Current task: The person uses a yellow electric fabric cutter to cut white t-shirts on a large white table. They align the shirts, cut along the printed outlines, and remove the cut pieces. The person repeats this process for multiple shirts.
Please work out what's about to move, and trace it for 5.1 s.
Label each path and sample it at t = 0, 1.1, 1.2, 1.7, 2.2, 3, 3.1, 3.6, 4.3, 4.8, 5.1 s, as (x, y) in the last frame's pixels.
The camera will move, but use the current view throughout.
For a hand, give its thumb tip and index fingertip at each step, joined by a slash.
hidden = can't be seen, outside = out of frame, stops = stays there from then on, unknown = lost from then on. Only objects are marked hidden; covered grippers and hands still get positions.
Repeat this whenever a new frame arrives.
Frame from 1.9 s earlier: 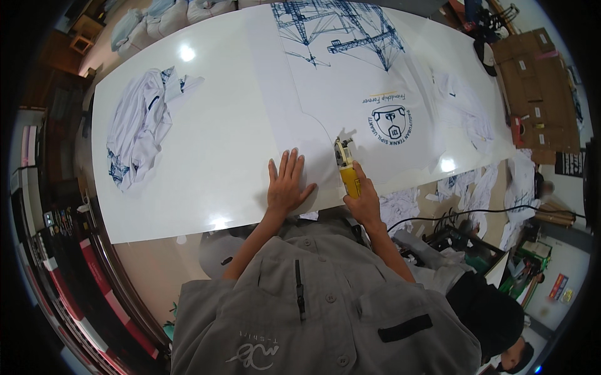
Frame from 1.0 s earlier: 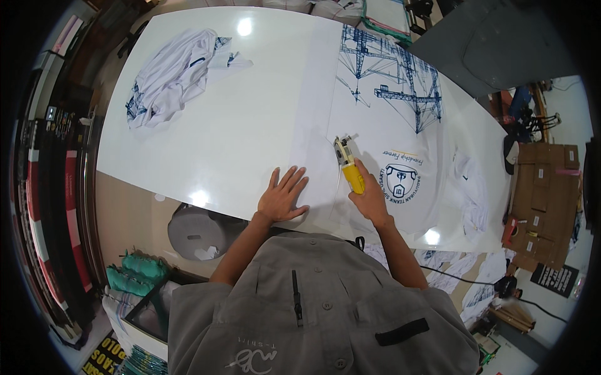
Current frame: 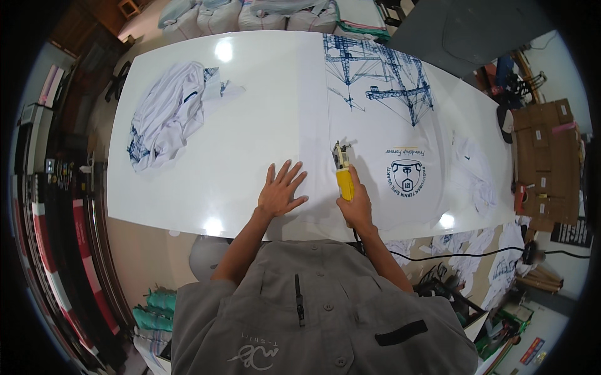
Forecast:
yellow electric fabric cutter: (344, 178) (336, 110) (335, 101) (331, 66) (328, 38) (400, 133) (431, 166) (464, 231) (499, 197) (504, 198) (504, 198)
white shirt panel with blue crane print: (385, 129) (385, 129) (385, 129) (385, 129) (385, 129) (385, 129) (385, 129) (385, 129) (385, 129) (400, 142) (413, 184)
long white fabric strip: (313, 129) (313, 129) (313, 129) (313, 129) (313, 129) (309, 145) (330, 177) hidden hidden hidden hidden
left hand: (306, 197)/(304, 171) (307, 204)/(306, 177) (307, 205)/(306, 178) (308, 207)/(306, 182) (308, 211)/(306, 186) (316, 214)/(318, 192) (334, 246)/(345, 232) (349, 190)/(346, 166) (309, 251)/(288, 253) (388, 226)/(383, 220) (427, 252)/(425, 251)
right hand: (343, 201)/(354, 166) (335, 133)/(347, 102) (335, 124)/(346, 94) (331, 90)/(343, 64) (327, 59)/(339, 38) (380, 151)/(405, 125) (407, 175)/(436, 157) (448, 227)/(460, 227) (494, 199)/(497, 197) (436, 179)/(442, 163) (398, 232)/(395, 213)

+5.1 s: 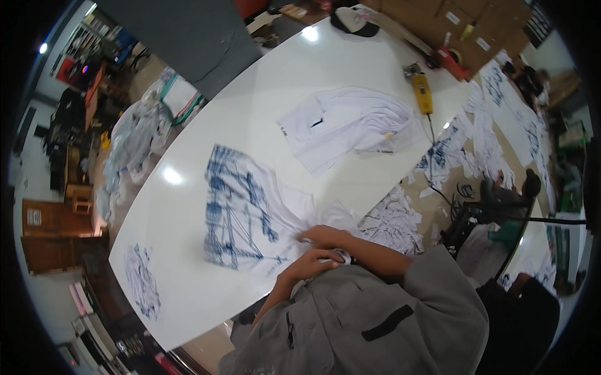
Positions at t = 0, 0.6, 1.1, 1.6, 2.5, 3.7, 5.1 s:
yellow electric fabric cutter: (422, 93) (422, 93) (422, 93) (422, 93) (422, 93) (422, 93) (402, 142)
white fabric with blue 131 badge: (343, 124) (340, 125) (285, 185) (252, 207) (232, 192) (260, 198) (249, 206)
white sleeve piece with yellow lettering: hidden hidden hidden hidden hidden (317, 158) (306, 143)
left hand: (334, 264)/(339, 260) (315, 167)/(304, 147) (240, 280)/(225, 263) (212, 238)/(200, 230) (179, 199)/(171, 195) (233, 278)/(213, 277) (274, 130)/(258, 121)
right hand: (313, 253)/(302, 237) (473, 139)/(480, 134) (373, 196)/(375, 190) (291, 145)/(289, 129) (287, 122)/(287, 109) (356, 176)/(358, 159) (406, 149)/(402, 146)

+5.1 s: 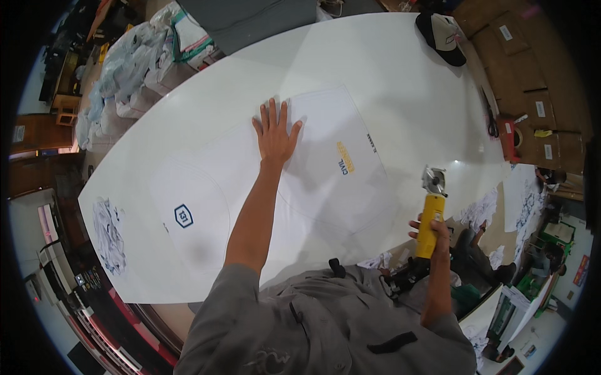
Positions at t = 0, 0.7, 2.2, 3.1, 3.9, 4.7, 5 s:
yellow electric fabric cutter: (432, 214) (384, 258) (358, 243) (306, 232) (279, 208) (280, 159) (289, 140)
left hand: (298, 123)/(283, 103) (217, 245)/(195, 243) (241, 257)/(218, 252) (214, 257)/(194, 253) (220, 257)/(203, 243) (227, 260)/(209, 245) (229, 262)/(210, 246)
right hand: (431, 220)/(426, 207) (393, 267)/(390, 242) (373, 246)/(363, 221) (326, 237)/(320, 202) (293, 215)/(304, 176) (284, 167)/(313, 135) (291, 148)/(322, 118)

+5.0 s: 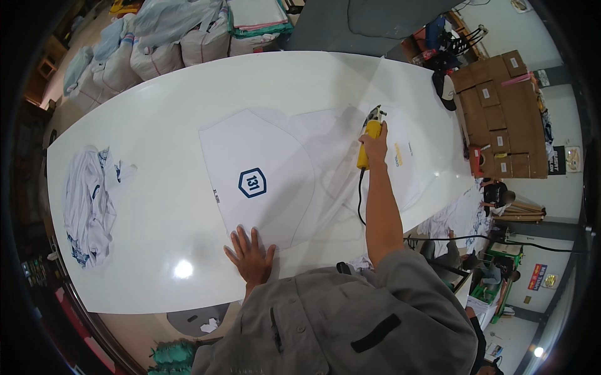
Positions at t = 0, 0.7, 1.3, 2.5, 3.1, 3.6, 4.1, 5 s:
yellow electric fabric cutter: (372, 131) (394, 133) (353, 245) (313, 241) (317, 214) (320, 196) (321, 178) (313, 155)
white fabric with blue 131 badge: (272, 176) (267, 180) (256, 171) (248, 178) stops
plain white fabric offcut: hidden hidden (306, 120) (323, 121) stops
left hand: (273, 247)/(252, 229) (306, 194)/(305, 168) (259, 206)/(237, 183) (269, 238)/(246, 210) (270, 239)/(247, 211) (269, 242)/(247, 212) (265, 245)/(243, 214) (252, 255)/(244, 218)
right hand: (361, 139)/(385, 123) (389, 141)/(402, 123) (355, 264)/(362, 234) (311, 258)/(324, 229) (311, 231)/(328, 199) (316, 213)/(329, 181) (321, 196)/(326, 161) (321, 174)/(316, 140)

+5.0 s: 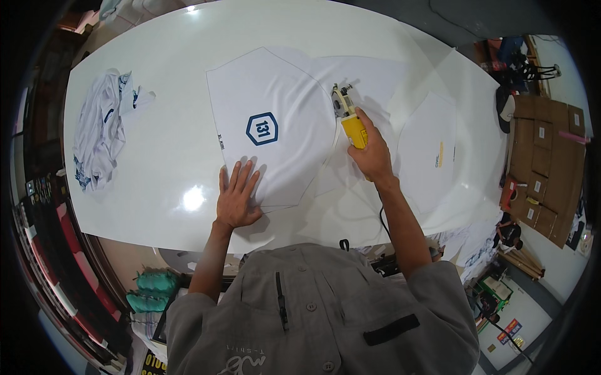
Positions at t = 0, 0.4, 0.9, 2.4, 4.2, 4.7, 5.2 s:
yellow electric fabric cutter: (351, 124) (349, 114) (343, 95) (325, 182) (280, 141) (308, 113) (347, 197)
white fabric with blue 131 badge: (269, 128) (269, 128) (269, 128) (215, 186) (216, 185) (215, 187) (201, 134)
left hand: (254, 210)/(257, 171) (253, 211)/(256, 172) (254, 212)/(257, 175) (160, 192)/(143, 170) (267, 189)/(255, 167) (254, 201)/(256, 173) (205, 128)/(184, 115)
right hand: (354, 147)/(359, 108) (355, 135)/(353, 97) (355, 114)/(342, 77) (335, 205)/(333, 168) (289, 163)/(284, 123) (298, 134)/(325, 95) (335, 212)/(365, 180)

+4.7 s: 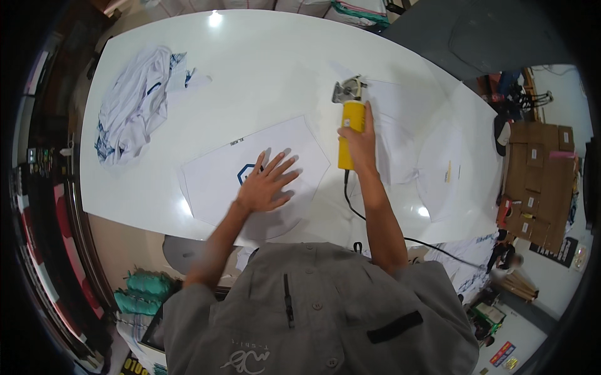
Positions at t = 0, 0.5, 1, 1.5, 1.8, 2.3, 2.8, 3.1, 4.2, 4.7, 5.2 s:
yellow electric fabric cutter: (352, 118) (378, 194) (334, 219) (325, 211) (327, 206) (325, 196) (322, 184) (322, 173) (419, 244) (411, 277) (431, 278)
white fabric with blue 131 badge: (254, 176) (244, 125) (243, 156) stops
plain white fabric offcut: (392, 127) (392, 127) (392, 127) (392, 127) (392, 127) (392, 127) (392, 127) (392, 127) (392, 127) (397, 152) hidden
left hand: (291, 193)/(297, 167) (251, 119)/(232, 103) (291, 170)/(265, 147) (293, 177)/(291, 150) unknown
right hand: (343, 134)/(366, 106) (367, 206)/(392, 181) (335, 238)/(343, 207) (324, 231)/(334, 201) (327, 225)/(336, 195) (324, 216)/(333, 185) (319, 202)/(333, 170) (319, 191)/(334, 159) (406, 251)/(435, 240) (401, 283)/(424, 274) (420, 280)/(441, 275)

